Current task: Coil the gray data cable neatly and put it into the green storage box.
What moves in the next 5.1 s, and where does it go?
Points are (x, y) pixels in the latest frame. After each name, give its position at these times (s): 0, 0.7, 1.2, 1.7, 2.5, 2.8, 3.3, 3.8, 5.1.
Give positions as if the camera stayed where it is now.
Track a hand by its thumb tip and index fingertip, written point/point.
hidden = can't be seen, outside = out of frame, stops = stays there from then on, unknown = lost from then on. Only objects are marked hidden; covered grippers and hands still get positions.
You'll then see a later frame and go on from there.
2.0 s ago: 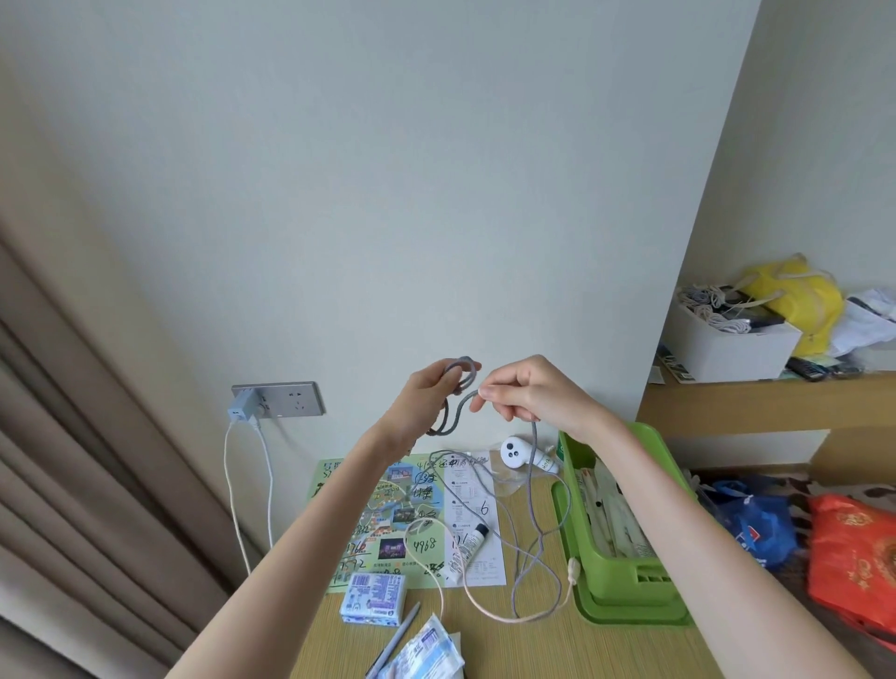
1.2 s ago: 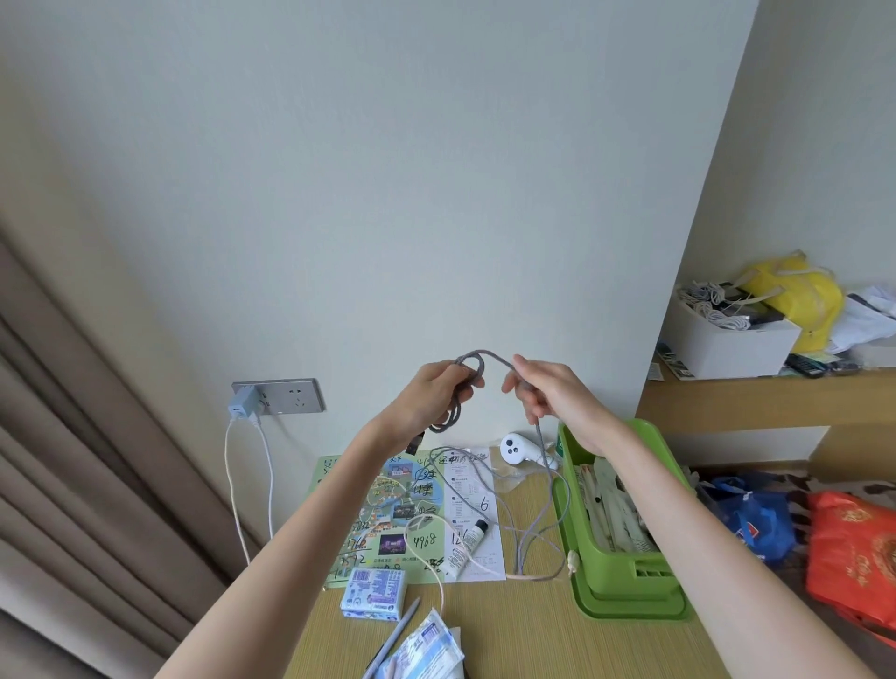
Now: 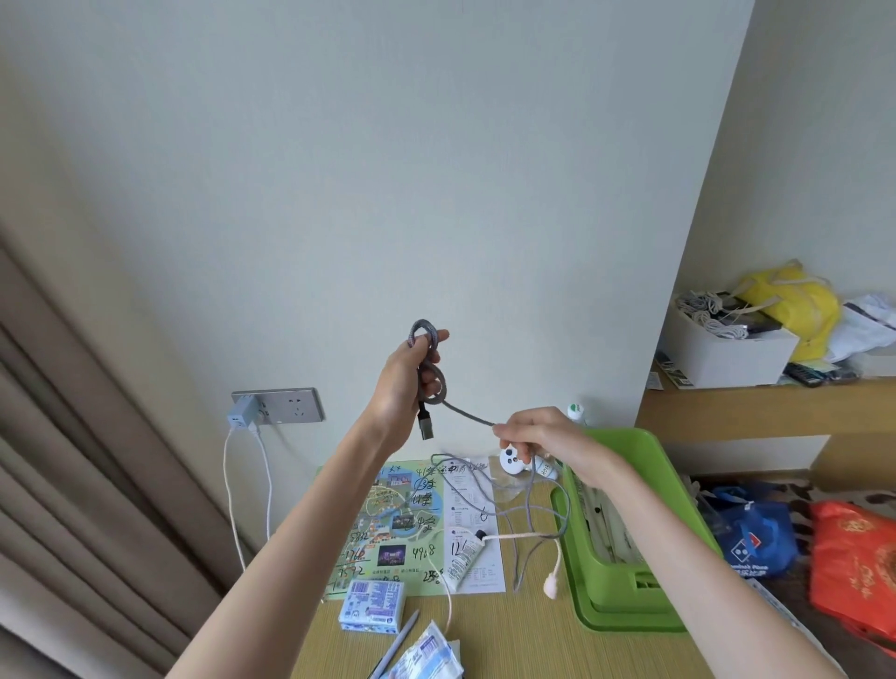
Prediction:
gray braided data cable: (428, 367) (461, 425) (463, 404) (471, 385) (420, 373) (443, 396) (473, 419) (458, 368) (460, 390)
left hand: (426, 340)/(448, 337) (482, 372)/(496, 406) (465, 384)/(488, 396) (475, 360)/(503, 365) (411, 339)/(432, 353) (448, 365)/(456, 375) (481, 397)/(497, 416) (452, 357)/(487, 350) (468, 352)/(487, 378)
right hand: (492, 428)/(503, 448) (485, 386)/(483, 401) (507, 376)/(501, 409) (483, 388)/(488, 419) (503, 428)/(510, 443) (499, 393)/(488, 401) (486, 373)/(504, 375) (481, 372)/(476, 406) (474, 364)/(477, 364)

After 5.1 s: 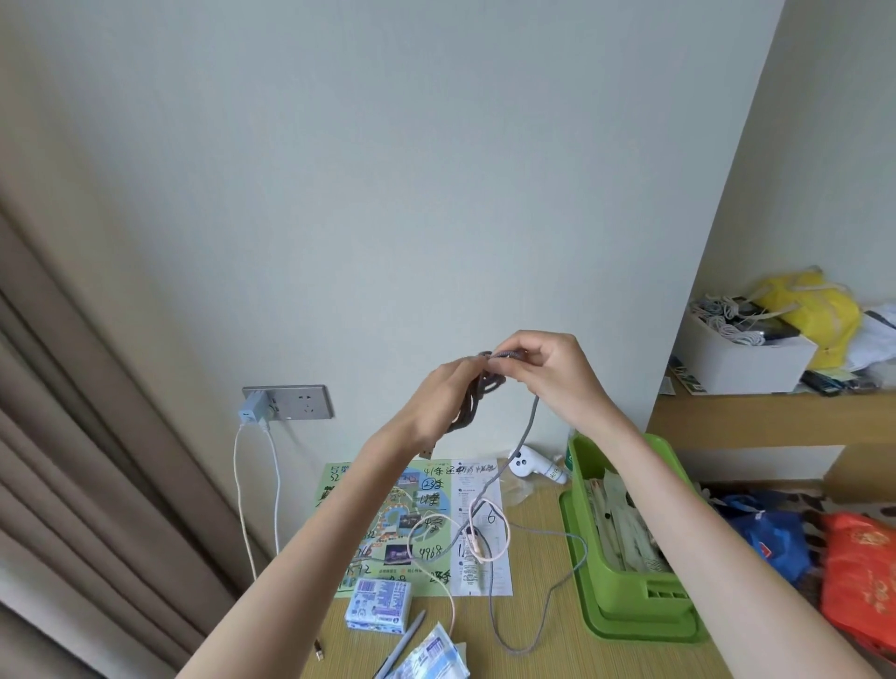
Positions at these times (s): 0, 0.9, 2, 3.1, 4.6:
gray braided data cable: (475, 392) (429, 356) outside (438, 263) (508, 359)
left hand: (484, 353)/(502, 380) (429, 334)/(447, 343) outside (441, 239)/(446, 245) (524, 355)/(513, 384)
right hand: (489, 366)/(493, 366) (528, 336)/(512, 356) outside (547, 305)/(543, 322) (529, 342)/(524, 341)

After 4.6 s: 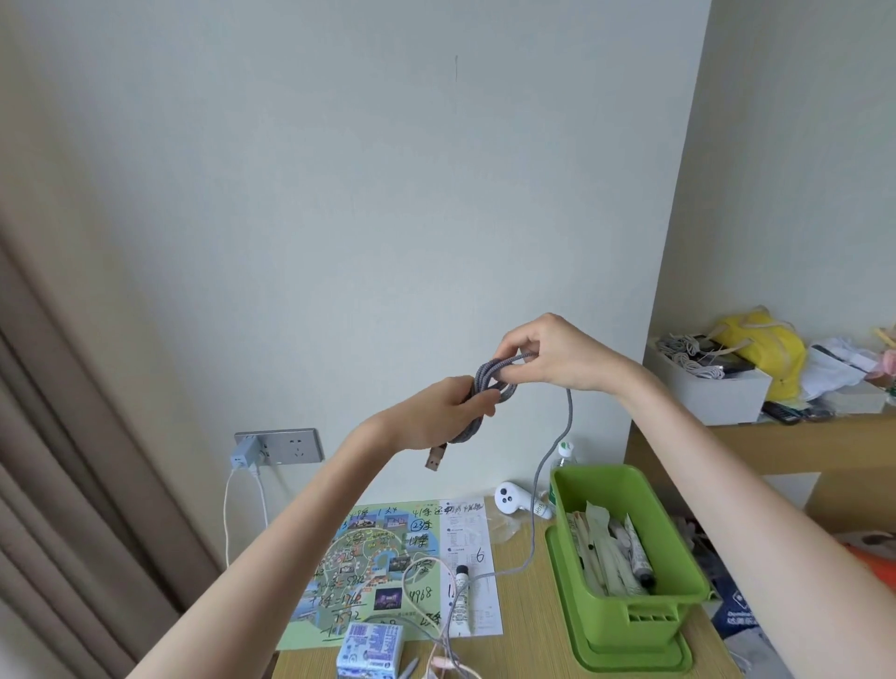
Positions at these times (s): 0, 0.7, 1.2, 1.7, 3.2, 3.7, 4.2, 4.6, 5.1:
gray braided data cable: (483, 392) (468, 348) (451, 341) (397, 351) (468, 364) (421, 355) (401, 371) (384, 372) (458, 401)
left hand: (496, 389)/(488, 414) (471, 333)/(497, 341) (452, 317)/(471, 339) (402, 335)/(409, 351) (478, 347)/(493, 356) (423, 331)/(437, 344) (403, 347)/(414, 364) (393, 349)/(387, 371) (467, 379)/(462, 404)
right hand: (500, 377)/(497, 376) (487, 351)/(502, 389) (474, 376)/(490, 408) (500, 387)/(500, 404) (479, 356)/(468, 405) (475, 410)/(481, 426) (487, 410)/(490, 425) (511, 366)/(544, 388) (506, 339)/(502, 359)

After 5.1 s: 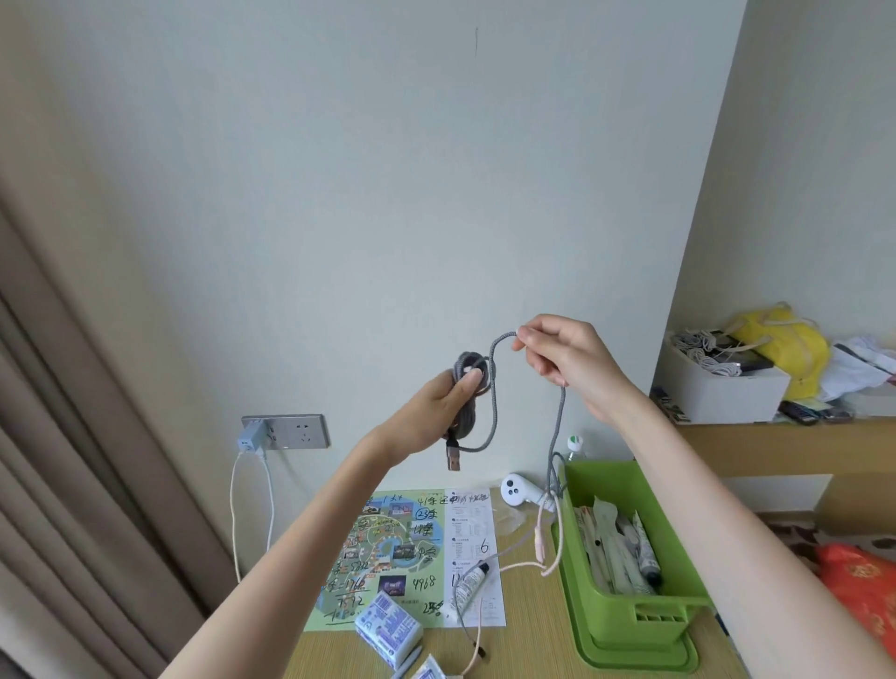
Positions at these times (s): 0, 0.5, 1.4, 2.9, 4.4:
gray braided data cable: (469, 393) (500, 422) (480, 364) (486, 422) (419, 405)
pale pink cable: (529, 564) (529, 564) (529, 564) (507, 468) (498, 461)
left hand: (480, 370)/(473, 396) (528, 411)/(517, 428) (485, 346)/(503, 357) (508, 404)/(509, 420) (415, 387)/(436, 398)
right hand: (522, 330)/(517, 351) (517, 320)/(510, 342) (494, 353)/(489, 400) (494, 369)/(497, 386) (554, 394)/(532, 398)

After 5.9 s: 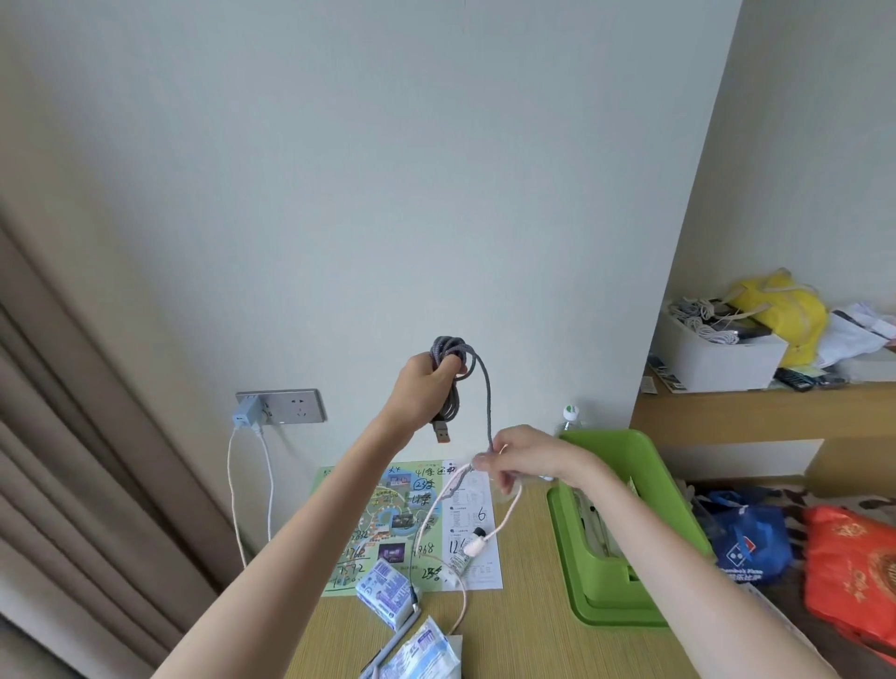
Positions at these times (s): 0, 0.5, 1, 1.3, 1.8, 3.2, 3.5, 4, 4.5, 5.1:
gray braided data cable: (449, 377) (417, 379) (397, 373) (410, 364) (453, 363) (399, 325) (431, 366) (478, 384) (468, 347) (426, 335)
pale pink cable: (459, 473) (477, 460) (492, 459) (574, 585) stops
left hand: (453, 360)/(448, 374) (420, 365)/(411, 377) (395, 358)/(388, 370) (409, 348)/(409, 360) (461, 345)/(472, 351) (401, 291)/(412, 316) (444, 334)/(443, 363) (500, 367)/(504, 384) (480, 328)/(488, 354) (425, 311)/(438, 320)
right hand: (471, 464)/(491, 468) (496, 454)/(507, 458) (526, 437)/(538, 424) (526, 389)/(534, 414) (523, 336)/(523, 369) (507, 362)/(508, 378) (488, 332)/(479, 350) (491, 314)/(505, 331) (484, 334)/(490, 371) (477, 374)/(484, 405)

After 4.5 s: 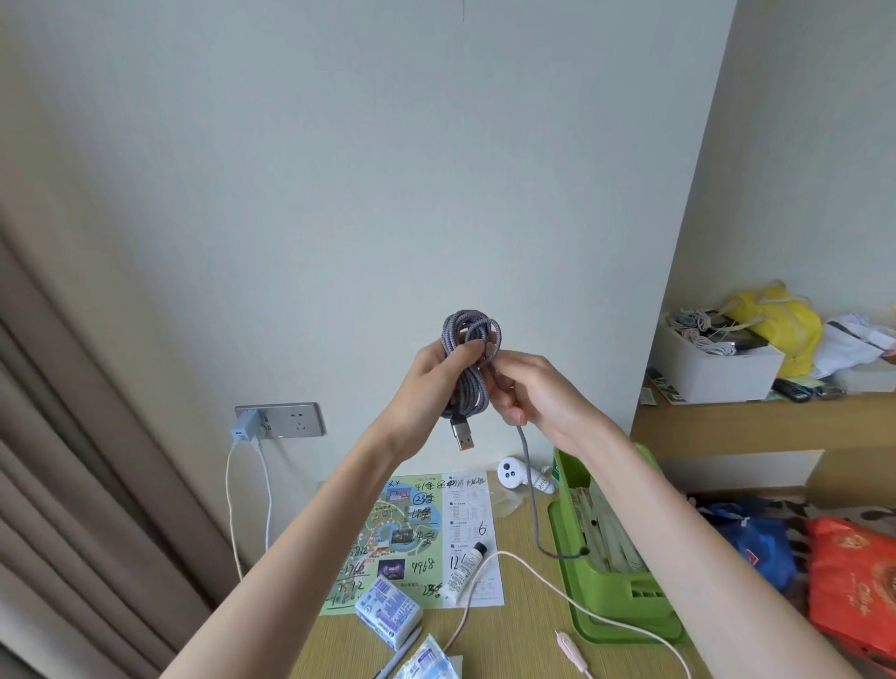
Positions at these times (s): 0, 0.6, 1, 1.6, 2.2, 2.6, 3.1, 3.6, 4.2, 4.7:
gray braided data cable: (469, 363) (427, 351) (418, 374) (470, 417) (471, 422) (486, 408) (497, 423) (466, 374) (484, 428) (484, 437)
left hand: (480, 344)/(489, 369) (426, 327)/(439, 336) (422, 350)/(423, 369) (500, 414)/(492, 417) (500, 433)/(504, 426) (505, 413)/(480, 423) (517, 430)/(506, 433) (488, 378)/(445, 373) (504, 442)/(468, 420) (503, 443)/(471, 432)
right hand: (485, 350)/(491, 387) (478, 389)/(485, 420) (481, 375)/(485, 396) (478, 382)/(495, 368) (479, 403)/(482, 396) (497, 395)/(505, 398) (497, 351)/(499, 369) (484, 409)/(475, 432) (497, 383)/(498, 405) (496, 401)/(493, 400)

